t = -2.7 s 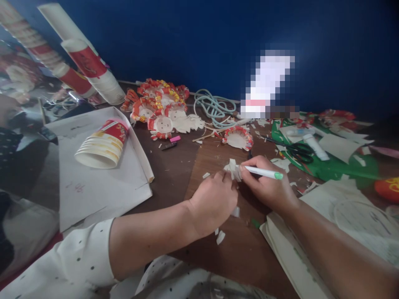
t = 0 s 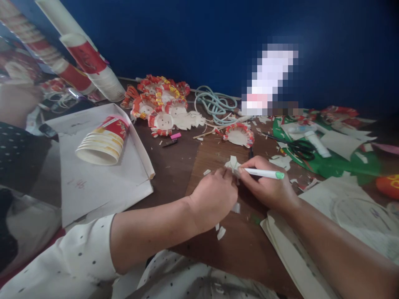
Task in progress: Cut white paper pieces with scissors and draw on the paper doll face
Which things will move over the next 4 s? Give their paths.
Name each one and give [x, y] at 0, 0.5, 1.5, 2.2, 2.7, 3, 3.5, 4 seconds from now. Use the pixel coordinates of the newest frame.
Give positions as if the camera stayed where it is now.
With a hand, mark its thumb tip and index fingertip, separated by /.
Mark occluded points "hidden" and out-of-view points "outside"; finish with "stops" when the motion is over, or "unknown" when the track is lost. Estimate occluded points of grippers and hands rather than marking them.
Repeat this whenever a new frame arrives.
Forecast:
white marker with green end: [264, 174] [273, 172] [264, 173] [264, 171] [265, 170] [265, 170] [278, 171] [278, 174]
right hand: [241, 169]/[242, 170] [245, 167]/[247, 168] [240, 169]/[242, 170] [240, 168]/[243, 171] [240, 167]/[243, 170] [240, 168]/[243, 170] [250, 165]/[253, 166] [248, 166]/[251, 168]

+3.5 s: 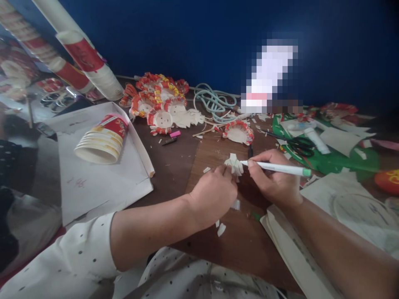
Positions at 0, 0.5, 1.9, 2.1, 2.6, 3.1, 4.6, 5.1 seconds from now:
white marker with green end: [278, 168] [278, 170] [262, 169] [261, 169] [259, 168] [258, 166] [255, 163] [275, 158]
right hand: [249, 162]/[252, 163] [248, 163]/[250, 165] [239, 166]/[240, 166] [238, 165]/[239, 166] [238, 164]/[238, 164] [238, 162]/[237, 161] [236, 160]/[236, 159] [256, 151]/[253, 147]

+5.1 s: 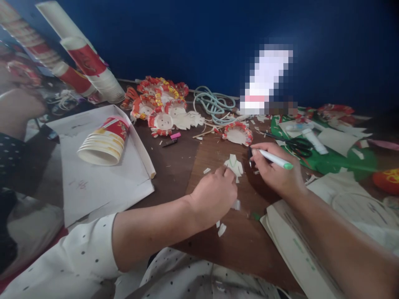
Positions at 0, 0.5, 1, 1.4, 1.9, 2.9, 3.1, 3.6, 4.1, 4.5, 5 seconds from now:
white marker with green end: [274, 159] [255, 171] [270, 164] [282, 157] [298, 150] [283, 152] [284, 151] [297, 159] [292, 156] [290, 158] [288, 156]
white paper doll cutout: [234, 165] [234, 166] [242, 156] [250, 144] [250, 128] [257, 137] [256, 137] [253, 137] [252, 139] stops
left hand: [227, 186]/[230, 182] [229, 186]/[230, 182] [234, 171]/[238, 166] [233, 147]/[233, 142] [249, 126]/[243, 130] [255, 138]/[249, 139] [256, 137]/[247, 141] [254, 136]/[250, 137] [250, 139]/[249, 140] stops
right hand: [255, 152]/[252, 147] [243, 164]/[243, 157] [250, 157]/[255, 147] [264, 146]/[272, 138] [286, 136]/[287, 132] [269, 141]/[273, 134] [271, 140]/[274, 132] [282, 144]/[277, 128] [270, 146]/[273, 142] stops

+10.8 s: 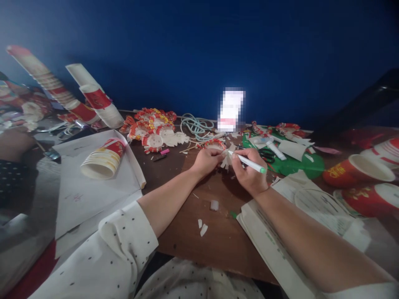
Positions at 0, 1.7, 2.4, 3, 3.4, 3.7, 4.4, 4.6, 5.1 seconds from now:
white paper doll cutout: [228, 157] hidden [229, 153] [230, 151] [230, 150] stops
right hand: [234, 155]/[235, 155] [240, 151]/[240, 147] stops

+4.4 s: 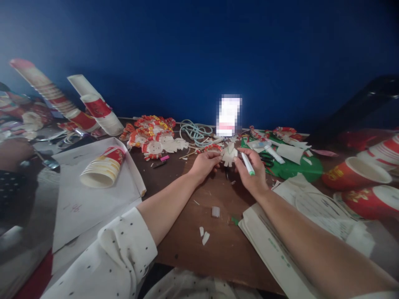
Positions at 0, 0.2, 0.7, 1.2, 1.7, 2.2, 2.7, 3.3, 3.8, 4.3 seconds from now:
white marker with green end: [247, 163] [246, 163] [247, 164] [247, 163] [247, 163] [248, 162] [248, 163] [248, 163] [243, 163] [239, 166]
white paper doll cutout: [229, 154] [229, 154] [229, 153] [228, 153] [229, 152] [228, 152] [229, 152] [230, 152] [222, 148] [222, 147]
right hand: [235, 158]/[238, 151] [234, 158]/[237, 151] [233, 157]/[237, 150] [233, 158]/[236, 151] [235, 157]/[238, 150] [236, 155]/[238, 150] [237, 156]/[239, 150] [237, 157]/[239, 150] [235, 159]/[236, 149] [241, 163]/[233, 156]

